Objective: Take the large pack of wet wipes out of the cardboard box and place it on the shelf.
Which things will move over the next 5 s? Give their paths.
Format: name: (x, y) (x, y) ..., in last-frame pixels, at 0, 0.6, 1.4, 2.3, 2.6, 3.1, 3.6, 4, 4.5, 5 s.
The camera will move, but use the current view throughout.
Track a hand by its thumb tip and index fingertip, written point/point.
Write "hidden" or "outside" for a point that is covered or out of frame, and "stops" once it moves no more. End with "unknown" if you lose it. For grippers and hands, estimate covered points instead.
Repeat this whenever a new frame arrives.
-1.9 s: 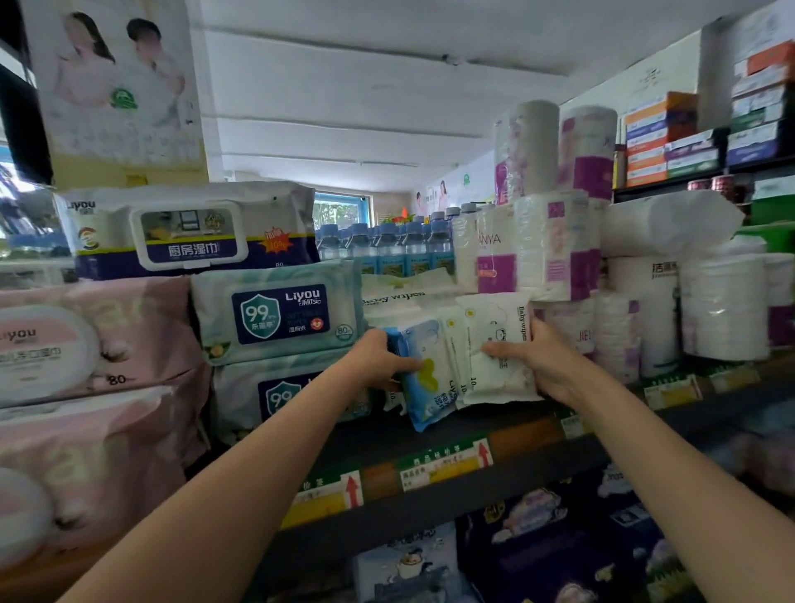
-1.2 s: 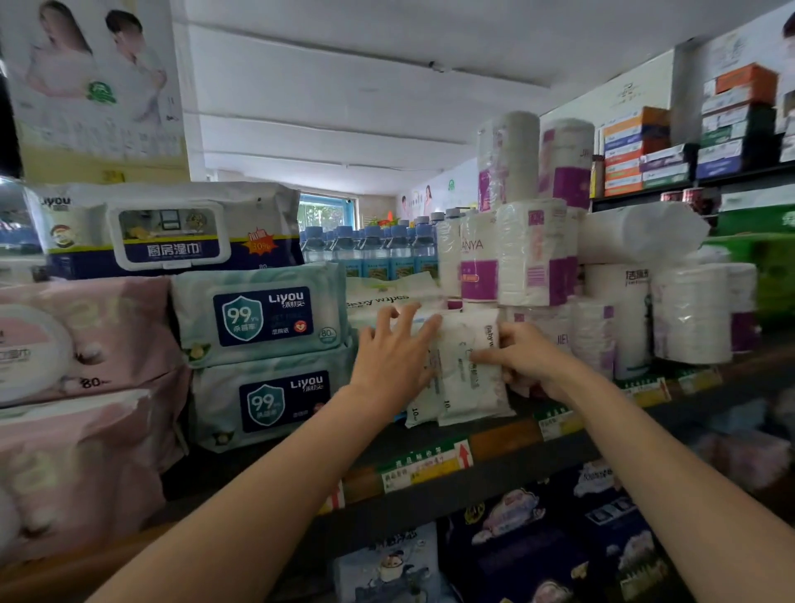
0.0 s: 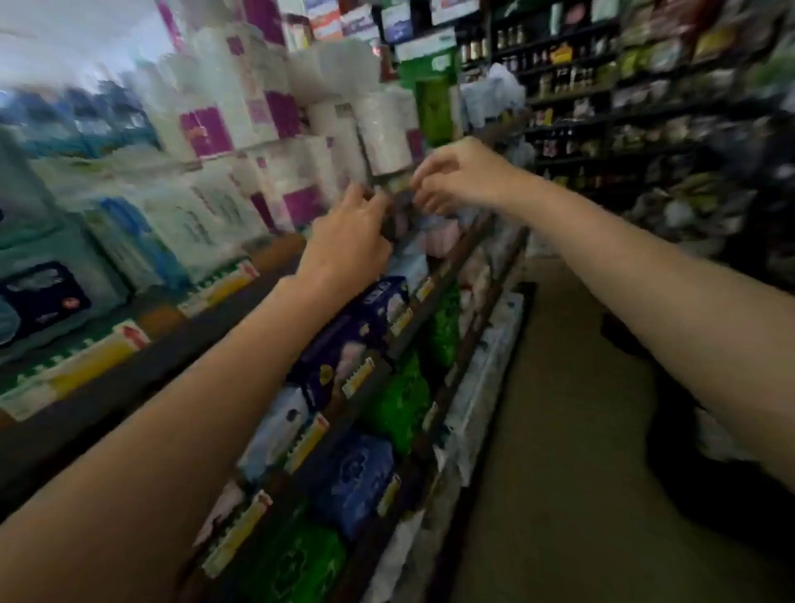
pink baby wipes pack: hidden outside outside (456, 268) (152, 271) outside outside outside hidden hidden
left hand: (384, 237)/(383, 205) outside outside (447, 296)/(458, 285) (90, 261)/(173, 209) outside outside outside unknown
right hand: (426, 188)/(413, 196) outside outside (562, 252)/(540, 89) (215, 286)/(91, 75) outside unknown

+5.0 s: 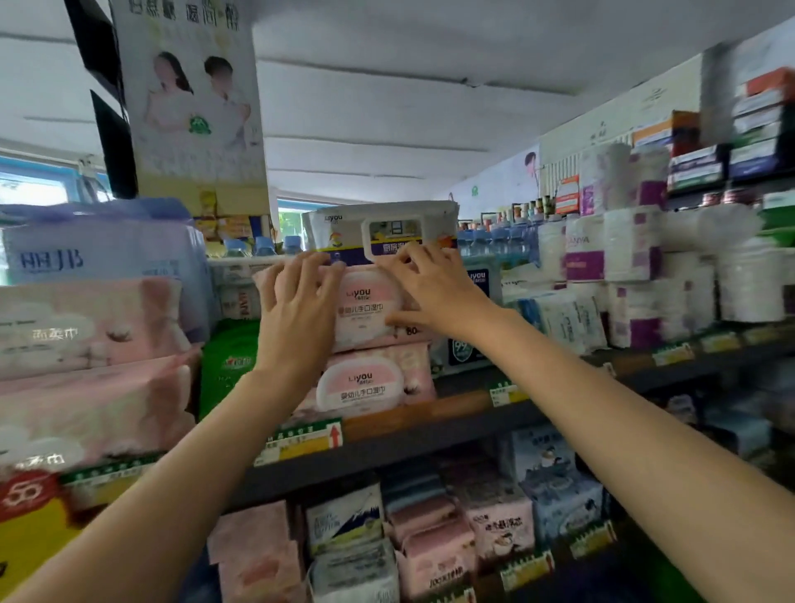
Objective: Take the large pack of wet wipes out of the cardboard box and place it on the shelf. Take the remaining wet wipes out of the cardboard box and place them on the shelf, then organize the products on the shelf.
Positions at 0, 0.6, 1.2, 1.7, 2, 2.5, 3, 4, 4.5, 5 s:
pink baby wipes pack: (354, 308) hidden hidden hidden hidden hidden (387, 305) stops
teal 99% antibacterial wipes pack: hidden hidden hidden hidden hidden hidden (710, 346) (543, 278) (493, 348) (484, 349)
left hand: (330, 318)/(337, 269) outside unknown
right hand: (381, 313)/(374, 250) outside unknown

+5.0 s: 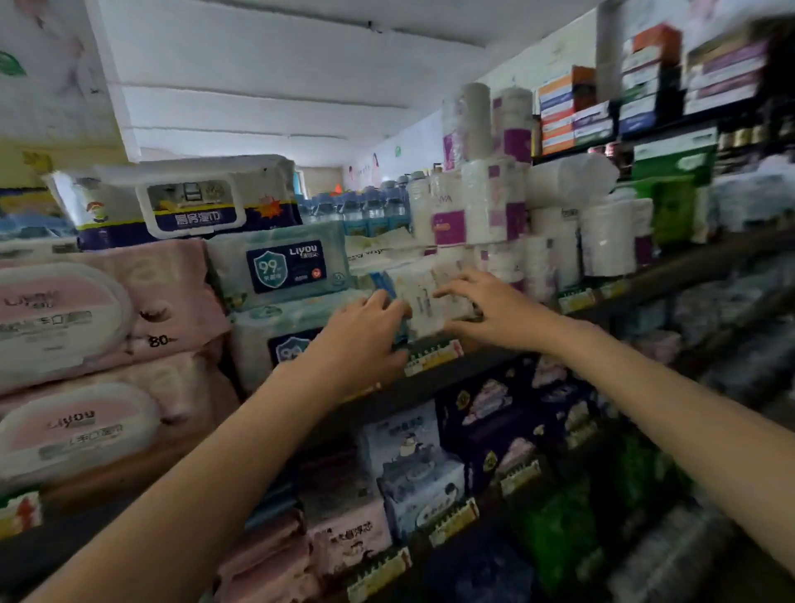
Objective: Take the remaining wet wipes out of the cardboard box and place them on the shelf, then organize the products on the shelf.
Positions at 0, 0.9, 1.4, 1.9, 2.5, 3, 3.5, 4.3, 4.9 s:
pale green baby wipes pack: hidden hidden hidden hidden outside (478, 288) (430, 228) (436, 182) (363, 217)

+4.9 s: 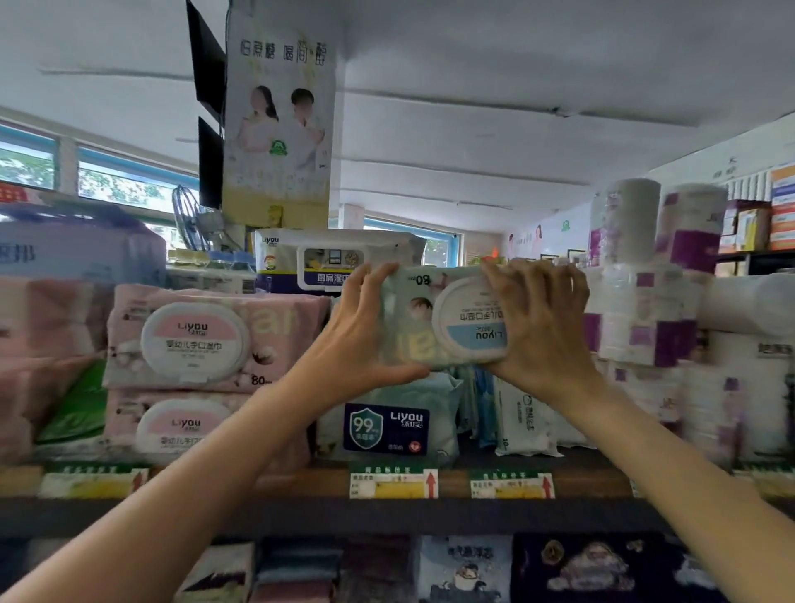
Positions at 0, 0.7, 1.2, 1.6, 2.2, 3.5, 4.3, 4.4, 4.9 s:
pale green baby wipes pack: (466, 316) (428, 342) (412, 234) (394, 245) (410, 345) (405, 345) (473, 323) (509, 320) (563, 343)
left hand: (436, 376)/(400, 264) (403, 382)/(407, 277) (449, 252)/(363, 199) (399, 244)/(402, 257) (399, 373)/(407, 283) (327, 392)/(355, 306) (384, 429)/(406, 366) (417, 418)/(430, 347) (413, 438)/(405, 377)
right hand: (458, 354)/(491, 261) (448, 394)/(461, 293) (475, 262)/(521, 187) (422, 317)/(453, 211) (434, 405)/(423, 305) (438, 402)/(435, 305) (454, 369)/(457, 283) (497, 381)/(509, 290) (562, 401)/(565, 311)

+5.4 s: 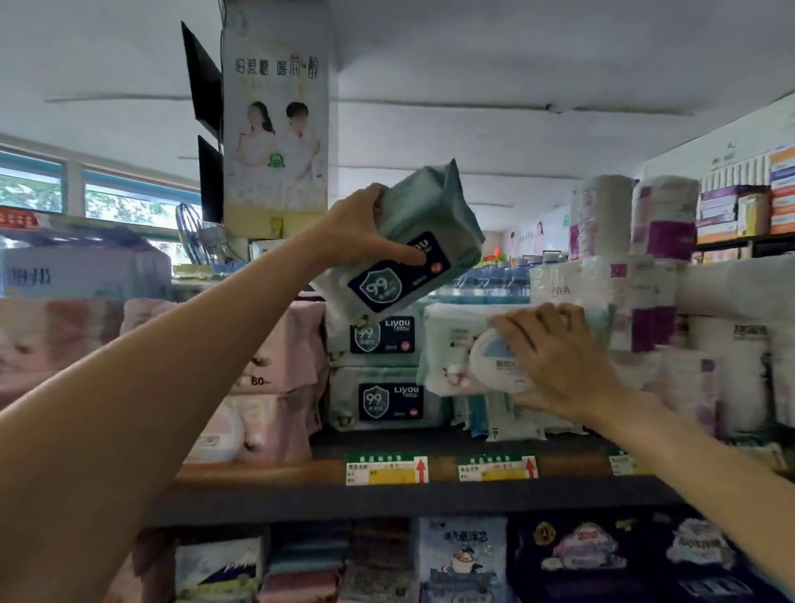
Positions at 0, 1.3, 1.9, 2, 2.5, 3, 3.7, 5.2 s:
pink baby wipes pack: (255, 348) (255, 348) (255, 348) (255, 348) (255, 348) (255, 348) (255, 348) (187, 348)
teal 99% antibacterial wipes pack: (400, 249) (382, 344) (385, 340) (386, 341) (380, 339) (379, 343) (378, 342) (364, 341)
pale green baby wipes pack: (507, 352) (395, 417) stops
left hand: (422, 260)/(402, 211) (354, 399)/(367, 309) (363, 375)/(379, 287) (375, 374)/(387, 288) (351, 377)/(360, 315) (339, 412)/(358, 359) (335, 404)/(349, 348) (147, 371)/(147, 339)
right hand: (514, 409)/(501, 317) (402, 377)/(450, 289) (406, 359)/(426, 279) (408, 351)/(427, 278) (423, 318)/(433, 287) (456, 357)/(454, 351) (421, 349)/(447, 321) (254, 396)/(248, 314)

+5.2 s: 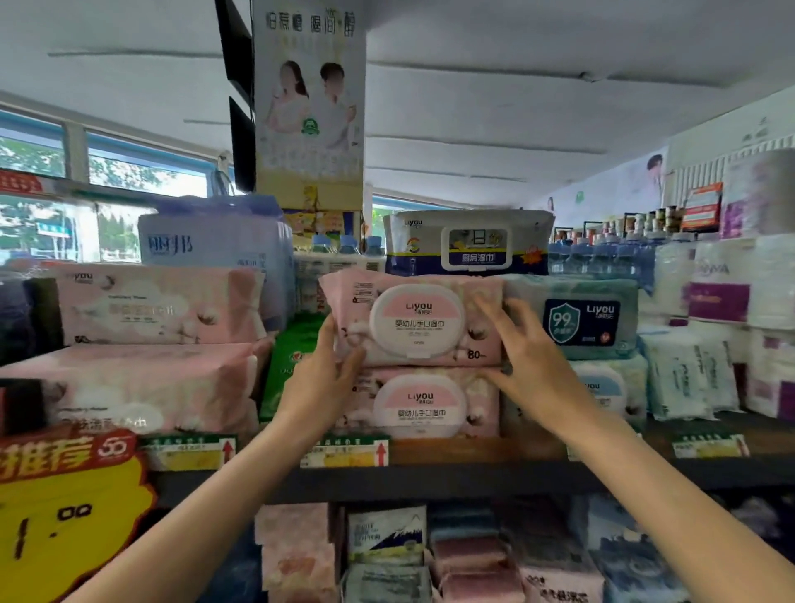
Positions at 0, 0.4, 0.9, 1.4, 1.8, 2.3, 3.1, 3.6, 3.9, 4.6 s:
white and navy kitchen wipes pack: (470, 242) (467, 241) (462, 251) (433, 248) (433, 249) (431, 246) (426, 241) stops
left hand: (367, 343)/(348, 309) (413, 231)/(396, 193) (405, 256)/(406, 202) (368, 255)/(372, 204) (363, 259)/(362, 201) (353, 268)/(357, 222) (362, 239)/(365, 192) (252, 374)/(273, 340) (246, 381)/(270, 359) (276, 335)/(306, 298)
right hand: (472, 369)/(470, 286) (485, 229)/(490, 192) (499, 232)/(506, 208) (478, 228)/(487, 206) (479, 222)/(492, 206) (489, 229)/(500, 208) (444, 211)/(444, 178) (309, 392)/(289, 357) (298, 387)/(283, 356) (292, 383)/(279, 337)

